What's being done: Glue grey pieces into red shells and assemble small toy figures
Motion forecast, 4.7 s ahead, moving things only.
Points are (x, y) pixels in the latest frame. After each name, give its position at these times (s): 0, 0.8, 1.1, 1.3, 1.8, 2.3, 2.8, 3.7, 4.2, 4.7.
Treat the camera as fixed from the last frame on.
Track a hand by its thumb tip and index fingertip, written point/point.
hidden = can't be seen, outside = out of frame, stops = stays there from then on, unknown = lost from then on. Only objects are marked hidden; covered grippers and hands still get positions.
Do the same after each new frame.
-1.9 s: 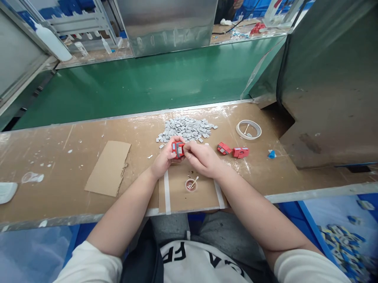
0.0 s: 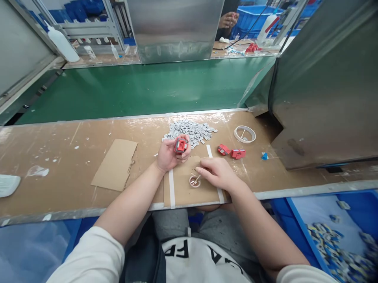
red toy shell: (181, 145) (188, 147) (188, 147) (188, 147) (193, 152) (193, 157) (193, 158) (195, 154) (194, 157) (194, 158)
cotton swab: (197, 178) (197, 179) (197, 179) (197, 179) (201, 179) (206, 158) (205, 157) (197, 180) (207, 158) (207, 157)
left hand: (179, 139)/(188, 142) (184, 137)/(194, 137) (184, 137)/(195, 139) (186, 145)/(195, 138) (202, 162)/(200, 150) (202, 170)/(198, 157) (200, 169)/(198, 157) (200, 166)/(201, 152) (200, 168)/(201, 155) (201, 169)/(201, 156)
right hand: (195, 169)/(208, 174) (196, 173)/(207, 177) (194, 177)/(206, 181) (195, 177)/(207, 182) (199, 175)/(210, 182) (211, 154)/(217, 165) (204, 157)/(212, 166) (195, 176)/(209, 181) (213, 154)/(220, 166) (211, 153)/(219, 165)

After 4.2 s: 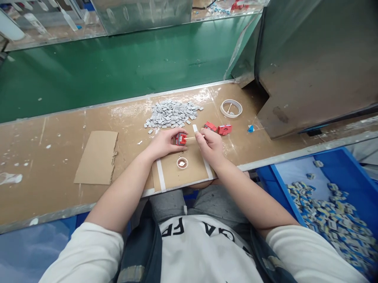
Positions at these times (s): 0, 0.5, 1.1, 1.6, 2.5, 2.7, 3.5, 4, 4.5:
red toy shell: (180, 139) (180, 140) (181, 140) (171, 129) (173, 129) (174, 129) (175, 131) (178, 135) (179, 135)
cotton swab: (190, 138) (190, 137) (190, 140) (186, 157) (184, 161) (186, 161) (189, 153) (186, 130) (187, 132)
left hand: (187, 150)/(187, 136) (188, 151)/(187, 137) (188, 149)/(187, 136) (184, 138)/(180, 122) (184, 139)/(182, 124) (184, 140)/(182, 124) (185, 141)/(183, 126) (187, 146)/(187, 131) (187, 146)/(187, 132)
right hand: (197, 133)/(205, 145) (195, 132)/(205, 144) (194, 136)/(203, 147) (189, 151)/(191, 155) (183, 156)/(197, 160) (185, 156)/(200, 160) (193, 145)/(208, 154) (196, 124)/(205, 139) (194, 125)/(204, 139)

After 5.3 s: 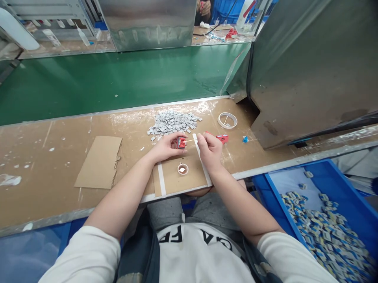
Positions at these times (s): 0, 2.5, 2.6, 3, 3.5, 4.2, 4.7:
red toy shell: (180, 143) (171, 133) (172, 134) (172, 135) (168, 132) (168, 133) (168, 135)
cotton swab: (190, 141) (186, 168) stops
grey, yellow and blue toy head: hidden hidden (293, 204) (242, 150) (187, 116) (173, 127) (171, 130)
left hand: (188, 153)/(188, 139) (183, 139)/(176, 127) (184, 140)/(177, 129) (182, 140)/(177, 128) (177, 135)/(171, 125) (170, 137)/(168, 122) (169, 137)/(168, 125)
right hand: (199, 135)/(207, 149) (279, 201)/(284, 206) (285, 198)/(289, 204) (242, 154)/(241, 145) (191, 106)/(181, 111) (171, 132)/(170, 124) (170, 134)/(168, 126)

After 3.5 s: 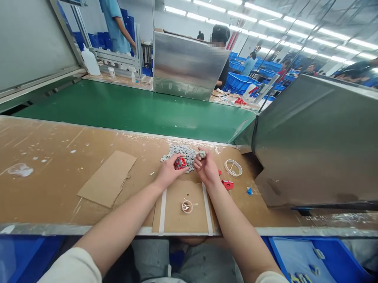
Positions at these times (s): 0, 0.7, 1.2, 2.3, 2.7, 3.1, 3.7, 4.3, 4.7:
red toy shell: (180, 163) (180, 164) (179, 165) (196, 188) (198, 195) (199, 197) (193, 198) (193, 189) (186, 181)
grey, yellow and blue toy head: (201, 155) (186, 160) (183, 162) (194, 179) (196, 187) (197, 189) (191, 190) (191, 181) (186, 174)
left hand: (188, 168)/(184, 157) (181, 168)/(182, 154) (179, 168)/(181, 156) (203, 199)/(184, 186) (208, 208)/(185, 193) (209, 209)/(186, 195) (202, 211)/(183, 194) (201, 200)/(187, 181) (196, 191)/(193, 164)
right hand: (208, 148)/(197, 149) (184, 164)/(183, 157) (182, 166)/(181, 158) (200, 190)/(197, 186) (203, 199)/(199, 192) (205, 201)/(200, 194) (196, 221)/(192, 193) (197, 199)/(192, 185) (195, 183)/(185, 173)

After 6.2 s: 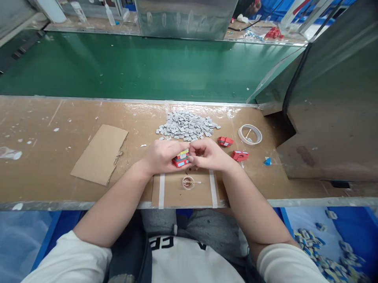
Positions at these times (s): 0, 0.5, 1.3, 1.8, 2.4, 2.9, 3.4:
red toy shell: (181, 160) (182, 160) (181, 157) (178, 143) (189, 131) (184, 133) (183, 113)
grey, yellow and blue toy head: (183, 153) (183, 152) (181, 148) (179, 136) (194, 124) (191, 128) (192, 114)
left hand: (193, 162)/(188, 151) (194, 165)/(190, 151) (193, 163)/(188, 145) (192, 155)/(187, 128) (172, 129)/(179, 123) (181, 135)/(186, 127) (170, 123)/(175, 118)
right hand: (186, 161)/(196, 161) (189, 157)/(196, 162) (192, 140)/(193, 156) (183, 143)/(178, 134) (193, 130)/(190, 129) (185, 140)/(187, 122) (178, 123)/(182, 111)

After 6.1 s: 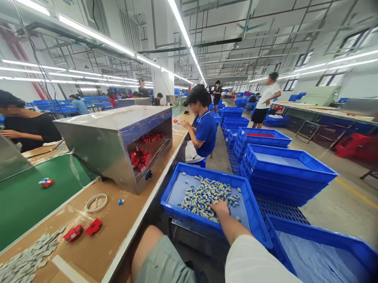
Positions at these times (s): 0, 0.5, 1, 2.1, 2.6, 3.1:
handful of grey, yellow and blue toy heads: (216, 202) (203, 200) (186, 198) outside outside outside
red toy shell: (74, 233) (74, 233) (74, 233) hidden (75, 242) outside

